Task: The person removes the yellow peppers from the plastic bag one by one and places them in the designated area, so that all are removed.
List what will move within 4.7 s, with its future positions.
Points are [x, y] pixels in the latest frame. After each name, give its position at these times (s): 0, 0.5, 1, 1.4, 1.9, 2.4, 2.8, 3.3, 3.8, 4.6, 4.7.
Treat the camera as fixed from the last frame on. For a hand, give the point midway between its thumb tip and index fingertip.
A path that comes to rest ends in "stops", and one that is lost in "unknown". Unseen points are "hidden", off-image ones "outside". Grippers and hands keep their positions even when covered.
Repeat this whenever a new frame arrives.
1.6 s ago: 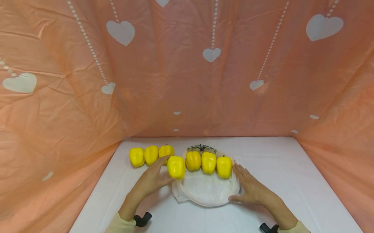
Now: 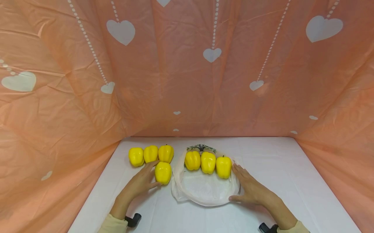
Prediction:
left hand: [157, 173] [158, 173] [167, 169] [178, 170] [193, 170] [205, 168] [212, 167] [217, 167] stops

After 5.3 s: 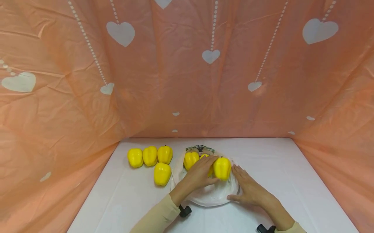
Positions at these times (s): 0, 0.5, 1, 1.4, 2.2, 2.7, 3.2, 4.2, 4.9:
yellow bell pepper: [222, 168] [216, 165] [201, 161] [186, 160] [160, 158] [149, 162] [145, 170] [146, 174] [145, 173]
left hand: [217, 168] [210, 165] [194, 162] [180, 161] [154, 160] [141, 163] [139, 170] [140, 175] [147, 169]

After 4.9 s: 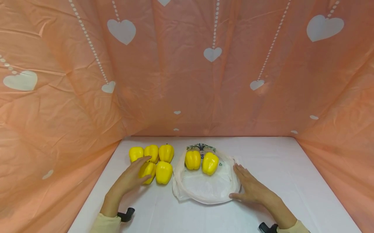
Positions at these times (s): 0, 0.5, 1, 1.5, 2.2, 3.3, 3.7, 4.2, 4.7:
yellow bell pepper: [210, 164] [210, 164] [210, 164] [210, 164] [210, 164] [210, 164] [210, 165] [206, 164] [197, 159]
left hand: [149, 167] [166, 165] [184, 166] [196, 165] [205, 163] [207, 162] [207, 163] [202, 162] [193, 159]

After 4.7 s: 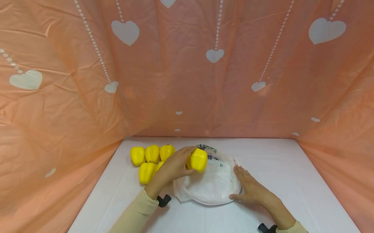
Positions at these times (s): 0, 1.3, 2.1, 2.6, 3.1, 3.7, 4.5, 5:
yellow bell pepper: [199, 160] [161, 153] [138, 158] [131, 163] [130, 167] [131, 171] stops
left hand: [195, 159] [155, 155] [131, 159] [125, 164] [124, 169] [125, 173] [127, 174] [130, 170]

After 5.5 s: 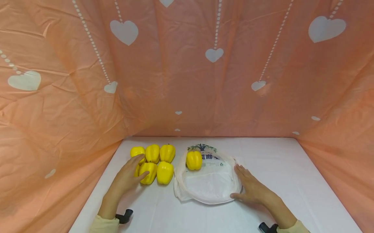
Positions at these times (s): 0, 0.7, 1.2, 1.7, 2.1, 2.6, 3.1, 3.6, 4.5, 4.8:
yellow bell pepper: [194, 160] [194, 160] [194, 160] [194, 160] [195, 161] [195, 160] [195, 160] [195, 161] [189, 156] [182, 154]
left hand: [144, 164] [166, 163] [182, 162] [191, 161] [191, 159] [192, 160] [192, 160] [193, 161] [185, 157] [178, 155]

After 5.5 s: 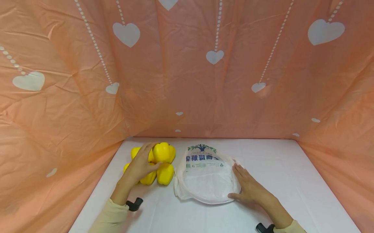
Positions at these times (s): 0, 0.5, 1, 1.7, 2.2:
yellow bell pepper: [162, 152] [149, 152] [135, 154] [120, 155] [118, 159]
left hand: [157, 154] [143, 154] [129, 156] [115, 157] [113, 161]

